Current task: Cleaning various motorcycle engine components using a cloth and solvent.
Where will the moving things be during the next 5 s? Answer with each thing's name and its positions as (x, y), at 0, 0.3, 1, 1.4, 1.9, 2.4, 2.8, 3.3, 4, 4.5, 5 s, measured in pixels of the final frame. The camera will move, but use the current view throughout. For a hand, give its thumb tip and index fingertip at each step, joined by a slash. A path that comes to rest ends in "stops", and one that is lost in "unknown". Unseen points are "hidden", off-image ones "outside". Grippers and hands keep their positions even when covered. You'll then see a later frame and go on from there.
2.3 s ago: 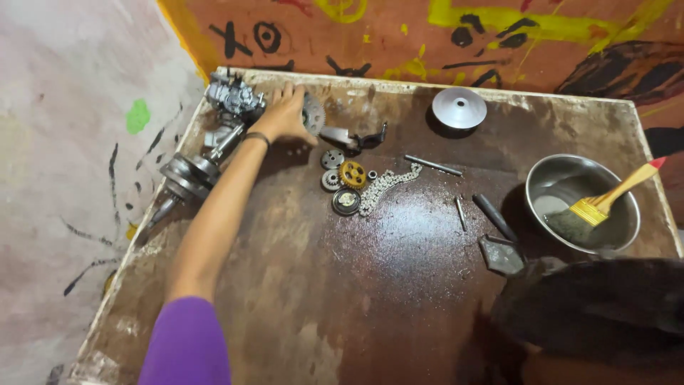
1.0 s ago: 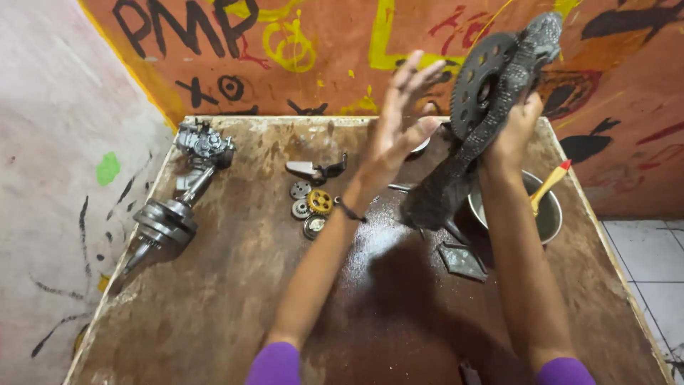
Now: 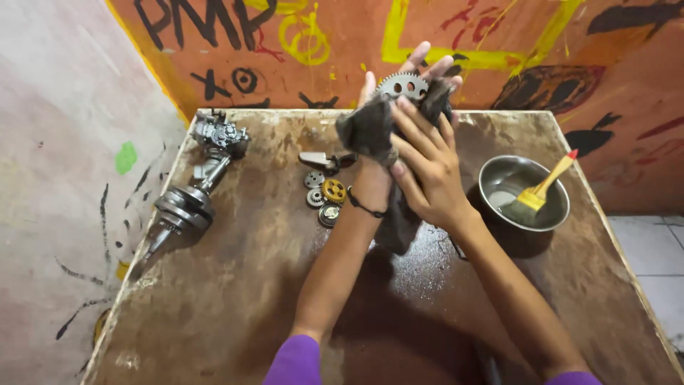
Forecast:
large metal gear with holes: (406, 105) (391, 114) (482, 74) (456, 100) (465, 103) (446, 118) (465, 122) (456, 119) (423, 114) (482, 109) (449, 124)
dark grey cleaning cloth: (390, 139) (407, 143) (451, 114) (429, 112) (448, 128) (429, 136) (446, 139) (429, 139) (410, 137) (486, 154) (451, 196)
left hand: (372, 70)/(432, 49) (350, 87)/(401, 64) (381, 114)/(387, 100) (420, 108)/(421, 116) (431, 114)/(427, 125) (419, 88)/(409, 126) (461, 154)/(443, 125) (430, 117)/(429, 117) (383, 105)/(382, 91) (452, 227)/(425, 211) (431, 118)/(427, 109)
right hand: (398, 158)/(394, 126) (409, 172)/(401, 151) (523, 83)/(509, 82) (475, 107)/(449, 106) (507, 98)/(469, 103) (463, 128)/(450, 129) (513, 116)/(471, 123) (463, 117)/(453, 125) (442, 134)/(437, 111) (519, 129)/(527, 113) (492, 131)/(496, 113)

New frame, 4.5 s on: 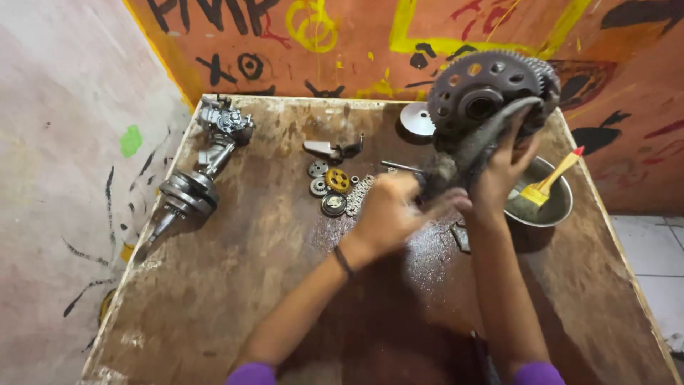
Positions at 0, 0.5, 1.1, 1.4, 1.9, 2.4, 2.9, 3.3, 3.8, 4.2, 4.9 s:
large metal gear with holes: (484, 99) (451, 114) (396, 114) (417, 124) (410, 116) (377, 119) (377, 124) (383, 130) (383, 130) (380, 128) (388, 133)
dark grey cleaning cloth: (486, 144) (451, 186) (523, 159) (436, 159) (417, 194) (519, 180) (388, 118) (401, 125) (402, 148) (413, 167) (420, 176)
left hand: (451, 215)/(425, 199) (435, 106)/(430, 97) (360, 99)/(366, 100) (403, 89)/(403, 102) (371, 97)/(395, 109) (332, 102)/(371, 71) (332, 109)/(380, 79) (340, 115)/(381, 76) (336, 124)/(378, 84) (338, 108)/(379, 67) (357, 120)/(395, 83)
right hand: (520, 121)/(528, 104) (493, 121)/(498, 104) (522, 136)/(526, 117) (451, 122)/(452, 112) (418, 143)/(420, 128) (474, 166)/(471, 144) (397, 167)/(384, 139) (407, 167)/(423, 159) (406, 159)/(407, 142) (412, 175)/(411, 156) (415, 168)/(418, 153)

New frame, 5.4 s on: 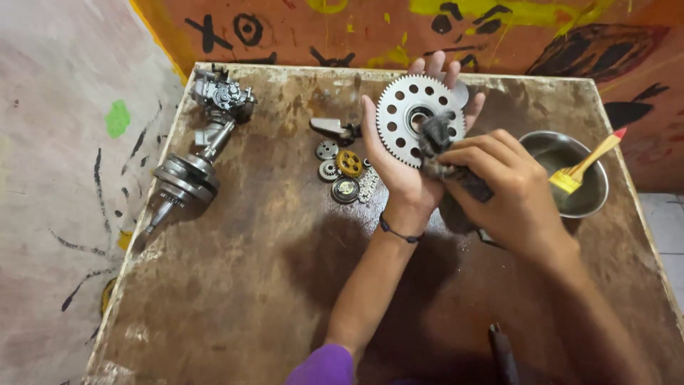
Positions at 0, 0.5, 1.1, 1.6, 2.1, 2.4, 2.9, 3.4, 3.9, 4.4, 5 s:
large metal gear with holes: (420, 120) (422, 121) (446, 115) (438, 141) (411, 129) (416, 120) (416, 124) (431, 134) (428, 135) (421, 138) (423, 141)
dark grey cleaning cloth: (447, 155) (439, 161) (438, 154) (455, 164) (448, 168) (458, 161) (461, 149) (480, 144) (431, 167) (455, 189) (455, 212)
left hand: (365, 98)/(425, 67) (374, 109)/(426, 58) (413, 117)/(465, 93) (414, 123)/(463, 105) (393, 97)/(422, 77) (388, 82)/(421, 45) (395, 84)/(423, 45) (421, 93)/(448, 64) (414, 100)/(449, 77) (408, 101)/(429, 95) (386, 80)/(422, 113)
right hand: (457, 164)/(457, 147) (456, 173)/(454, 156) (442, 153)/(435, 132) (448, 143)/(444, 126) (441, 164)/(435, 144) (459, 160)/(458, 141) (455, 167)/(454, 152) (482, 130)/(487, 109) (434, 162)/(447, 147) (456, 186)/(464, 168) (453, 187)/(458, 175)

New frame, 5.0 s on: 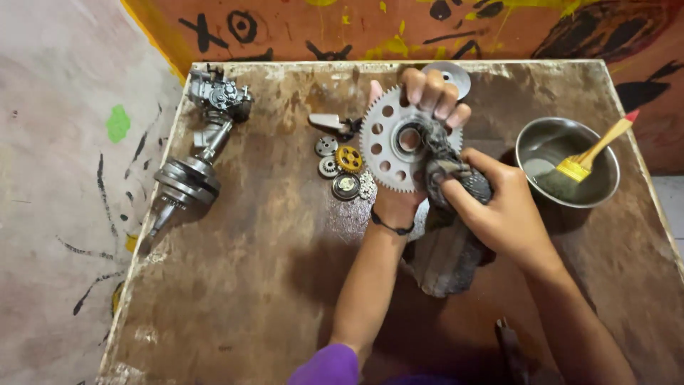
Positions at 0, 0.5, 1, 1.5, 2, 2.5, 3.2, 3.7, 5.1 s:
large metal gear with holes: (410, 138) (408, 144) (447, 115) (422, 109) (416, 122) (416, 130) (407, 134) (412, 140) (398, 128)
dark grey cleaning cloth: (449, 209) (443, 215) (474, 172) (459, 131) (428, 152) (409, 164) (440, 154) (443, 142) (445, 188)
left hand: (368, 75)/(407, 109) (375, 89)/(399, 118) (394, 95)/(454, 74) (379, 96)/(419, 59) (396, 91)/(415, 83) (402, 86)/(417, 93) (373, 82)/(410, 101) (369, 86)/(420, 41) (378, 92)/(404, 57)
right hand: (446, 183)/(450, 170) (441, 187)/(438, 170) (493, 148)/(504, 133) (462, 146)/(462, 122) (444, 170)/(434, 152) (429, 171)/(421, 158) (437, 166)/(437, 153) (449, 168)/(447, 157) (438, 198)/(419, 146)

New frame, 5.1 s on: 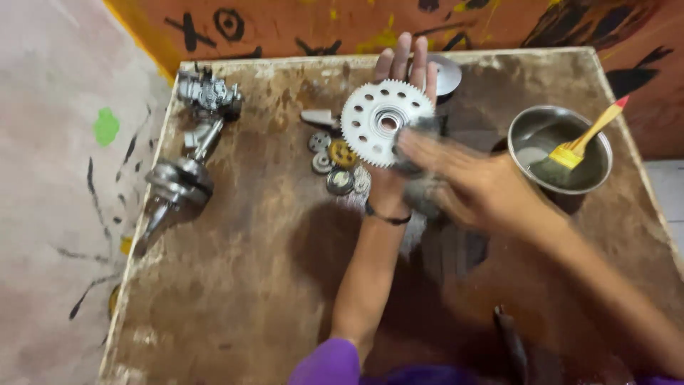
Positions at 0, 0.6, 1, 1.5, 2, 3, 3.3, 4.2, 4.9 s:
large metal gear with holes: (387, 123) (396, 130) (399, 131) (373, 124) (387, 122) (391, 129) (389, 128) (380, 132) (392, 129)
dark grey cleaning cloth: (436, 182) (444, 183) (442, 182) (426, 194) (433, 194) (450, 165) (438, 183) (460, 178) (457, 187)
left hand: (365, 87)/(390, 50) (379, 92)/(406, 60) (374, 93)/(404, 65) (319, 107)/(359, 82) (332, 100)/(378, 78) (339, 91)/(401, 61) (341, 89)/(400, 55) (339, 104)/(391, 74) (344, 84)/(404, 46)
right hand: (430, 192)/(408, 141) (440, 213)/(425, 137) (412, 218)/(401, 131) (404, 203)/(388, 149) (411, 217)/(394, 153) (434, 198)/(420, 120) (427, 222)/(410, 134) (424, 139)/(422, 119) (435, 148)/(440, 137)

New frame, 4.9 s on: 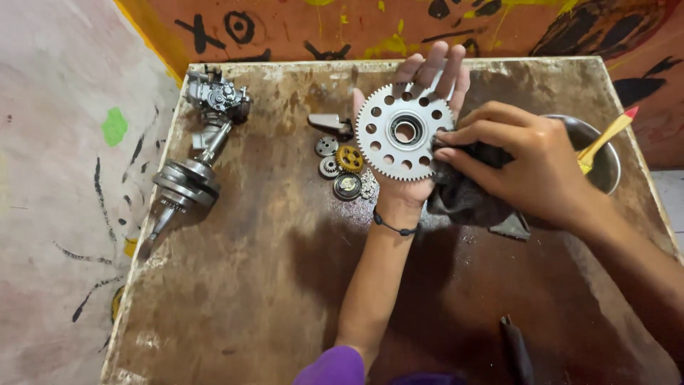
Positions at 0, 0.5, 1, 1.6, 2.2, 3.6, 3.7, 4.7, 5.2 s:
large metal gear with holes: (405, 130) (428, 136) (418, 132) (427, 136) (426, 140) (412, 137) (419, 138) (405, 140) (406, 142)
dark grey cleaning cloth: (470, 192) (434, 66) (414, 116) (469, 92) (441, 139) (452, 171) (440, 138) (448, 186) (444, 171)
left hand: (359, 83)/(423, 48) (378, 111)/(411, 92) (380, 85)/(435, 47) (388, 99)/(434, 80) (401, 99)/(449, 84) (346, 86)/(407, 23) (383, 81)/(441, 32) (356, 89)/(399, 113) (361, 88)/(400, 115)
right hand: (450, 152)/(455, 141) (514, 110)/(528, 74) (420, 161)/(439, 145) (450, 95)/(481, 63) (428, 142)/(430, 109) (439, 149)/(457, 118) (435, 129)/(447, 84) (461, 182)/(443, 160) (451, 177)/(442, 157)

